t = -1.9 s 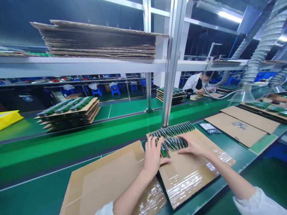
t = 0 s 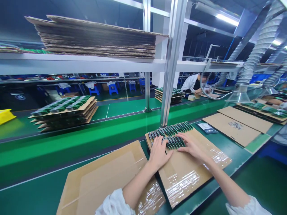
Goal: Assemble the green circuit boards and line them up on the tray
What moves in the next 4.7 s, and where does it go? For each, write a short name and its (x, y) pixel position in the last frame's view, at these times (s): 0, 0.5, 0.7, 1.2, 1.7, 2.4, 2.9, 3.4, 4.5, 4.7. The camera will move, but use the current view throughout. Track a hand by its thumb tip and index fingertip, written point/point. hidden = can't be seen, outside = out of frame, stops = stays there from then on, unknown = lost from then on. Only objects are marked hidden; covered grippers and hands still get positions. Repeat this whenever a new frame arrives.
green circuit board: hidden (147, 140) (152, 143) (143, 147) (143, 144) (147, 135) (144, 136) (145, 135) (147, 141) (152, 148)
left hand: (171, 150)/(169, 144) (172, 149)/(170, 139) (154, 141)/(154, 136) (146, 153)/(147, 146) (145, 142)/(143, 141) (146, 130)/(147, 130) (143, 132)/(145, 132) (148, 133)/(147, 131) (151, 141)/(150, 137) (161, 155)/(155, 141)
right hand: (178, 148)/(176, 136) (178, 147)/(178, 134) (180, 145)/(180, 135) (158, 155)/(161, 156) (155, 154)/(158, 158) (155, 152)/(155, 155) (155, 152)/(155, 155) (156, 152)/(155, 155) (161, 163)/(162, 167) (161, 160)/(161, 160)

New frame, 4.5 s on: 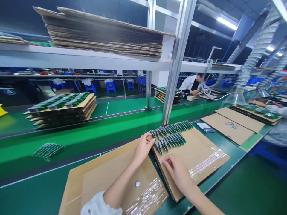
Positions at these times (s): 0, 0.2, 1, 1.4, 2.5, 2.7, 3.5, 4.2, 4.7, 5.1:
green circuit board: (150, 139) (155, 145) hidden hidden hidden hidden hidden hidden hidden hidden
small bunch of green circuit boards: (49, 151) (49, 151) (49, 151) (49, 151) (49, 151) (88, 141) (86, 159) (92, 170) (97, 164) (97, 164)
silver coin battery: (137, 184) (137, 184) (137, 184) (137, 184) (137, 184) (137, 184) (137, 184) (142, 189) (131, 170) (126, 171)
left hand: (154, 139)/(152, 134) (164, 152)/(157, 139) (164, 157)/(160, 138) (164, 155)/(160, 138) (128, 144)/(124, 136) (112, 141)/(102, 132) (105, 159)/(100, 150) (108, 172)/(108, 167) (109, 168)/(113, 171) (107, 167)/(113, 166)
right hand: (164, 159)/(165, 163) (164, 156)/(164, 157) (168, 151)/(167, 151) (170, 148)/(169, 149) (188, 156)/(188, 155) (180, 182)/(177, 179) outside/(116, 204) (138, 194)/(132, 191) (128, 174)/(126, 173) (121, 168)/(125, 168)

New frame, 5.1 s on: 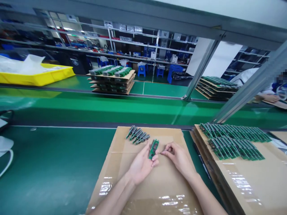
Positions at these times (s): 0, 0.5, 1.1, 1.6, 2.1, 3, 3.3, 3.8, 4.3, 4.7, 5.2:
silver coin battery: (161, 153) (161, 145) hidden hidden hidden (172, 141) (172, 141) (171, 141) (171, 141) (172, 141) (166, 145)
green circuit board with display: (153, 149) (160, 150) (162, 151) (163, 152) (163, 152) (162, 151) (163, 154) stops
green circuit board with display: hidden hidden hidden hidden hidden hidden hidden hidden (149, 138) (149, 142) (161, 148)
left hand: (151, 142)/(158, 143) (158, 148)/(162, 148) (163, 150)/(158, 138) (165, 153)/(160, 140) (165, 154)/(161, 140) (161, 153)/(162, 149) (164, 156)/(163, 151) (150, 144)/(153, 140) (148, 145)/(153, 140) (146, 147)/(154, 142) (161, 146)/(164, 141)
right hand: (163, 149)/(166, 151) (165, 149)/(163, 148) (164, 151)/(162, 150) (165, 152)/(162, 150) (166, 150)/(162, 150) (172, 142)/(172, 143) (173, 141)/(173, 142) (173, 141)/(173, 142) (173, 141)/(172, 143) (173, 141)/(172, 143) (169, 147)/(168, 147)

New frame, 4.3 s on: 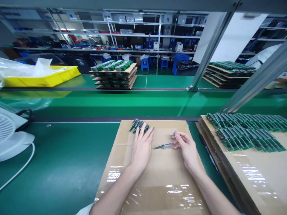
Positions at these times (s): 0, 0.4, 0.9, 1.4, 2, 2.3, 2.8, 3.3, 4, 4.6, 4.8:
silver coin battery: (175, 133) (175, 134) (170, 137) (168, 136) (168, 137) (169, 138) (169, 139) (180, 131) (174, 134) (171, 136) (171, 139)
green circuit board with display: (151, 130) (151, 134) (161, 140) (160, 139) (163, 141) (165, 142) (164, 140) (167, 150) stops
green circuit board with display: hidden hidden hidden hidden hidden hidden hidden hidden (146, 129) (154, 134) (161, 140)
left hand: (150, 137)/(156, 132) (148, 139)/(157, 135) (161, 138)/(165, 133) (162, 142)/(164, 131) (168, 144)/(160, 128) (169, 147)/(159, 128) (163, 144)/(159, 127) (163, 150)/(164, 149) (145, 134)/(146, 128) (150, 133)/(148, 131) (160, 137)/(160, 133)
right hand: (175, 133)/(175, 135) (175, 133)/(175, 135) (171, 139)/(170, 139) (169, 140)/(168, 138) (169, 142)/(164, 140) (170, 142)/(162, 139) (173, 139)/(170, 139) (184, 131)/(180, 131) (176, 134)/(174, 134) (174, 136)/(171, 136) (173, 139)/(170, 140)

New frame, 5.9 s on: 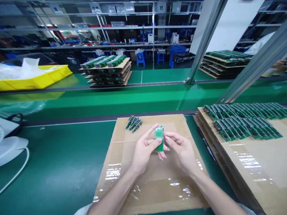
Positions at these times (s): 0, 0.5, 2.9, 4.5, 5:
green circuit board with display: (159, 138) (163, 139) (167, 164) (180, 190) (180, 190)
black marker pen: (206, 145) (206, 145) (201, 138) hidden hidden
left hand: (162, 137)/(156, 124) (164, 142)/(156, 124) (170, 177)/(168, 162) unknown
right hand: (165, 137)/(161, 136) (164, 138)/(157, 136) (208, 152)/(205, 143) unknown

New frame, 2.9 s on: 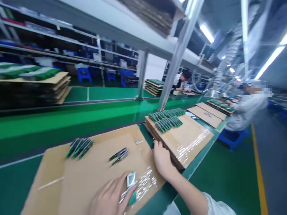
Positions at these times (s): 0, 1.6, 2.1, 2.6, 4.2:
green circuit board with display: (131, 187) (148, 207) (148, 207) (149, 200) (143, 191)
black marker pen: (153, 142) hidden hidden (161, 160) (173, 188)

